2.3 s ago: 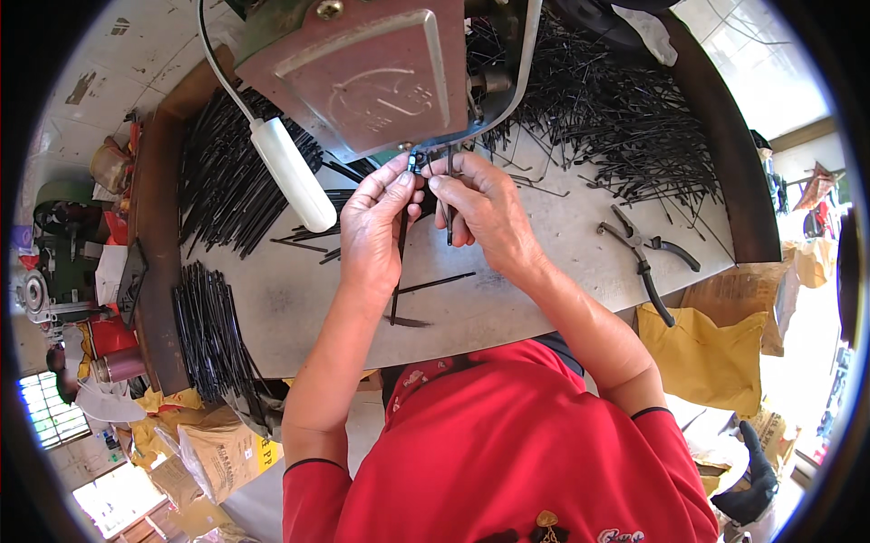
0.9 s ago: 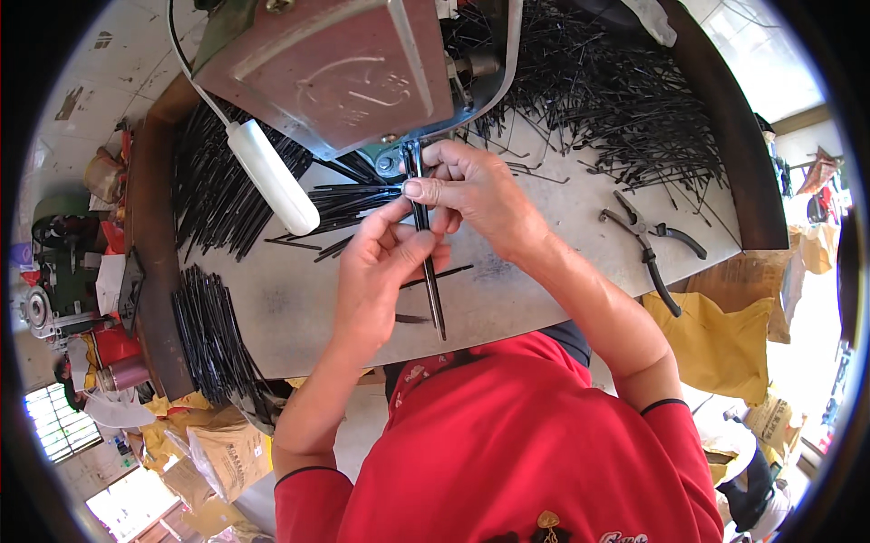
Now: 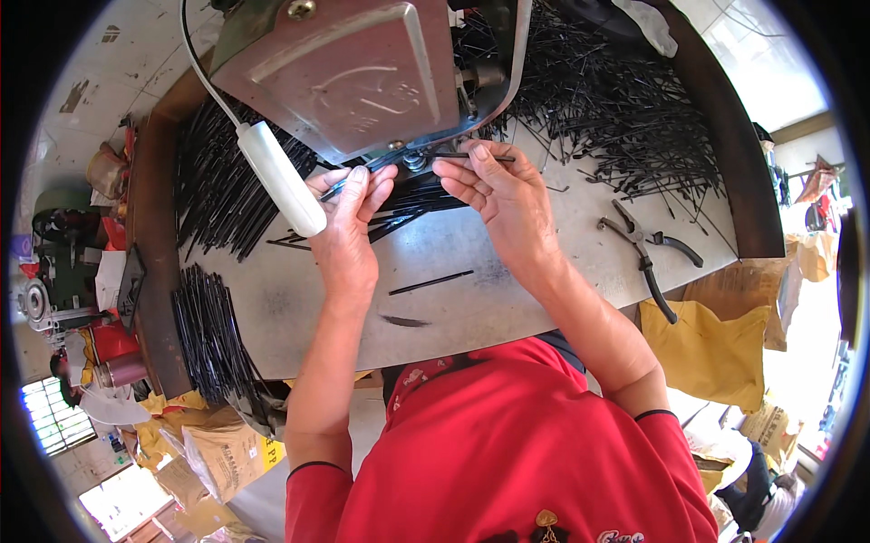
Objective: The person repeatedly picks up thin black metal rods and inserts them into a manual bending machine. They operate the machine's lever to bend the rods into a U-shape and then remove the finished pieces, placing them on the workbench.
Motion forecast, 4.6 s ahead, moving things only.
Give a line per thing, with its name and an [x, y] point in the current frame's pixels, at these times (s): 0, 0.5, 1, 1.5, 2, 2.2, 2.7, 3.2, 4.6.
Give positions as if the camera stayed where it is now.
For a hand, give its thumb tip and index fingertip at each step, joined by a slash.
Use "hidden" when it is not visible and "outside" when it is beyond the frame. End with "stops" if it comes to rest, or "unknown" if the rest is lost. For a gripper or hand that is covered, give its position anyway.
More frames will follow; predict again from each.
black folding rib assembly: [385, 162] [385, 164] [388, 163] [388, 160] [392, 150] [405, 163] [347, 253] [384, 261] [407, 251]
thin black tipped rod: hidden hidden hidden hidden hidden hidden hidden [641, 158] [468, 253]
left hand: [357, 172]/[348, 173] [364, 175]/[356, 177] [365, 176]/[361, 178] [365, 168]/[361, 170] [354, 165]/[347, 158] [328, 169]/[338, 162] [322, 180]/[333, 168] [354, 190]/[364, 184] [405, 163]/[402, 158]
right hand: [483, 145]/[471, 149] [485, 143]/[473, 147] [480, 151]/[470, 153] [476, 139]/[467, 146] [483, 122]/[469, 130] [499, 168]/[488, 173] [622, 174]/[618, 164] [604, 158]/[592, 141] [428, 165]/[425, 171]

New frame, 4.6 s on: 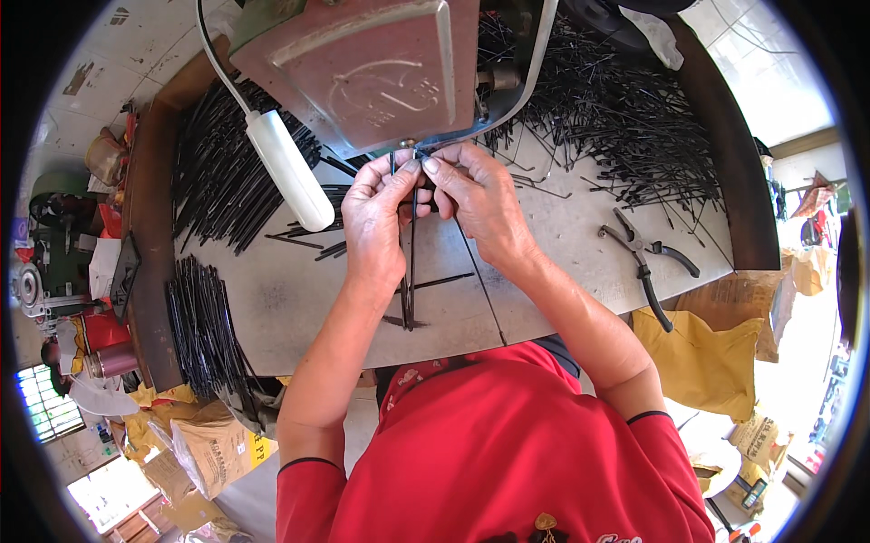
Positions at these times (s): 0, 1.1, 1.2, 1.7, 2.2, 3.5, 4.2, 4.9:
black folding rib assembly: [409, 251] [434, 262] [436, 262] [441, 245] [429, 251] [238, 316] stops
thin black tipped rod: [470, 255] [489, 256] [490, 257] [493, 238] [486, 242] hidden hidden hidden
short black metal rib: hidden hidden hidden hidden hidden hidden [376, 231] [380, 211]
left hand: [411, 162]/[408, 157] [427, 185]/[416, 189] [428, 184]/[418, 187] [424, 167]/[409, 173] [421, 165]/[402, 171] [384, 248]/[383, 236] [372, 242]/[368, 240] [372, 227]/[377, 207]
right hand: [435, 165]/[431, 171] [449, 186]/[439, 191] [450, 186]/[439, 192] [444, 166]/[438, 182] [442, 167]/[433, 183] [577, 216]/[584, 209] [567, 215]/[569, 211] [535, 161]/[536, 158]

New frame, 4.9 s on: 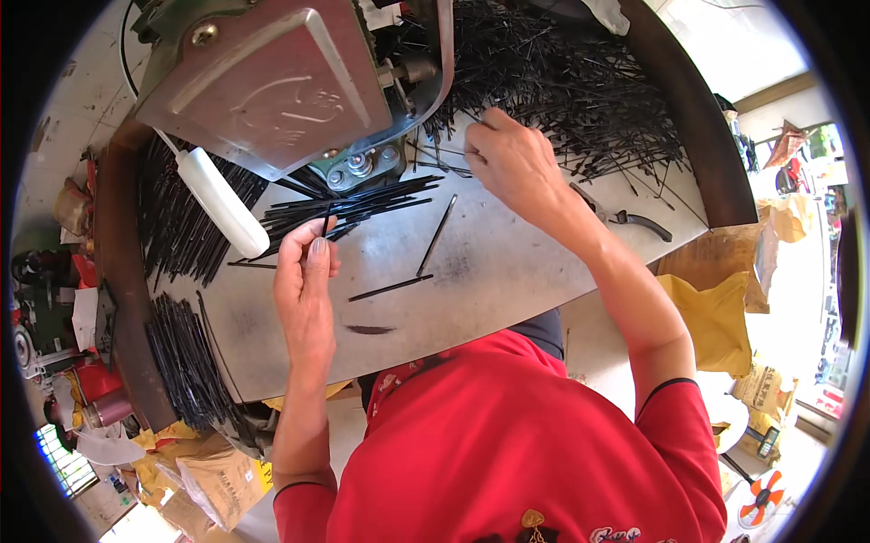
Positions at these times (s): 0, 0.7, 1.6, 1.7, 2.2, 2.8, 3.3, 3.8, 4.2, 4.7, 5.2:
short black metal rib: [326, 224] [348, 184] [349, 182] [349, 182] [351, 183] [354, 178] [354, 186] [353, 184] [351, 180] [346, 171] [359, 211]
thin hooked wire: [455, 152] [383, 168] [379, 167] [379, 167] [377, 170] [372, 174] [372, 184] [371, 178] [372, 175] [375, 170] hidden
left hand: [320, 242]/[324, 221] [347, 185]/[345, 164] [347, 187]/[349, 164] [346, 188]/[347, 164] [349, 186]/[348, 163] [352, 187]/[351, 165] [350, 195]/[351, 175] [350, 189]/[350, 168] [347, 189]/[349, 168] [343, 183]/[345, 166] [345, 209]/[344, 203]
right hand: [480, 148]/[480, 145] [387, 188]/[389, 177] [389, 185]/[388, 170] [389, 185]/[387, 169] [389, 185]/[388, 170] [381, 183]/[386, 171] [380, 193]/[388, 183] [379, 186]/[386, 179] [379, 184]/[390, 178] [382, 178]/[389, 168] [402, 215]/[397, 197]

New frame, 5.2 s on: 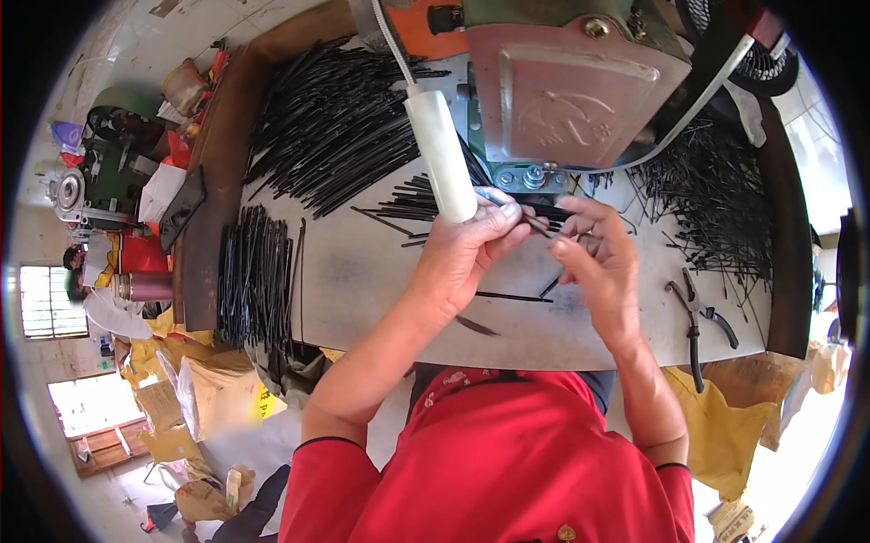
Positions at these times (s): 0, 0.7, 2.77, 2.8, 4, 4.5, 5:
short black metal rib: [523, 217] [571, 309] [546, 210] [546, 210] [535, 207] [549, 215] [561, 222]
black folding rib assembly: hidden hidden [500, 257] [501, 257] [510, 267] [514, 261] [531, 247]
left hand: [512, 210]/[510, 204] [396, 153]/[396, 142] [521, 186]/[518, 167] [521, 187]/[519, 169] [523, 254]/[516, 229] [522, 257]/[524, 230] [522, 263]/[530, 233]
right hand: [561, 238]/[560, 221] [570, 308]/[574, 297] [544, 191]/[538, 194] [543, 191]/[538, 195] [528, 206]/[528, 205] [553, 219]/[546, 207] [557, 224]/[550, 217]

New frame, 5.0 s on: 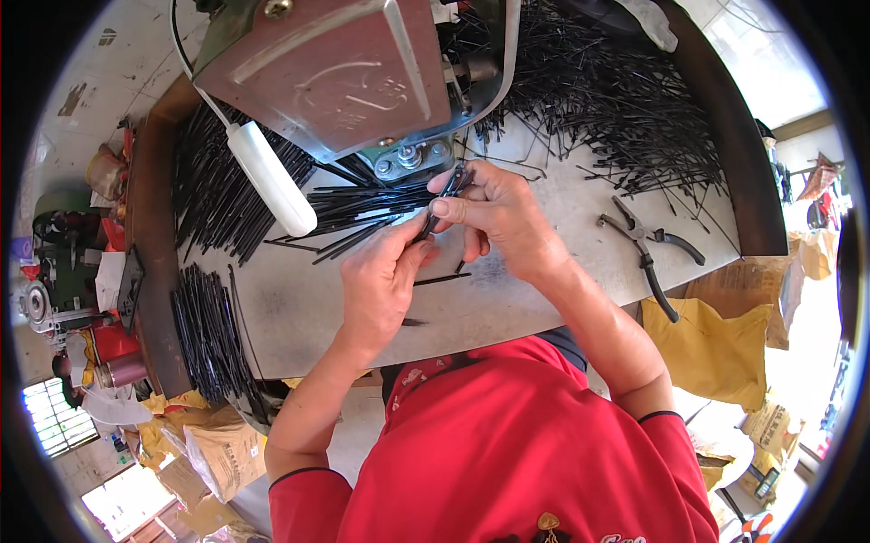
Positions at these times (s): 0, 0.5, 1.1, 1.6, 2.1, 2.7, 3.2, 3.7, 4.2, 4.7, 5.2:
short black metal rib: [449, 193] [450, 144] [457, 143] [455, 142] [455, 141] [458, 144] [459, 144] hidden hidden hidden hidden
black folding rib assembly: [427, 228] [378, 166] [378, 160] [377, 162] [379, 160] [382, 161] [383, 158] [387, 148] [347, 216] [378, 255] [390, 247]
thin black tipped rod: hidden hidden hidden hidden hidden hidden hidden hidden hidden [600, 171] [472, 250]
left hand: [426, 246]/[425, 214] [352, 175]/[343, 170] [356, 171]/[351, 171] [354, 176]/[351, 178] [361, 171]/[355, 172] [364, 170]/[360, 171] [364, 167]/[359, 168] [358, 164]/[343, 156] [296, 176]/[310, 168] [348, 182]/[357, 176] [398, 168]/[396, 160]
right hand: [441, 197]/[439, 192] [478, 135]/[462, 140] [483, 136]/[466, 138] [481, 132]/[462, 136] [479, 131]/[461, 138] [486, 134]/[467, 139] [487, 133]/[467, 140] [481, 110]/[464, 121] [551, 176]/[549, 164] [580, 177]/[570, 160] [425, 171]/[431, 183]

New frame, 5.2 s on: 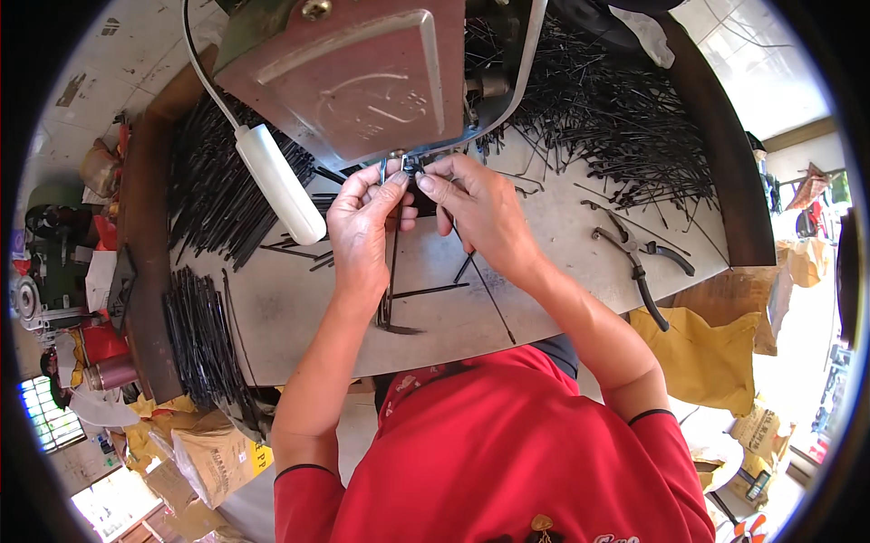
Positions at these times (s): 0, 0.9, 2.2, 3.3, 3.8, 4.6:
black folding rib assembly: [390, 255] [395, 257] [433, 268] [442, 249] [439, 251] [265, 318]
thin black tipped rod: [472, 261] [472, 259] [478, 272] [478, 253] [475, 258] [294, 330]
left hand: [401, 177]/[398, 169] [405, 175]/[402, 165] [418, 189]/[402, 198] [416, 178]/[398, 183] [414, 177]/[395, 186] [269, 250]/[256, 235]
right hand: [428, 181]/[433, 193] [424, 171]/[418, 174] [442, 195]/[429, 201] [439, 179]/[425, 184] [434, 180]/[424, 191] [463, 203]/[460, 202]

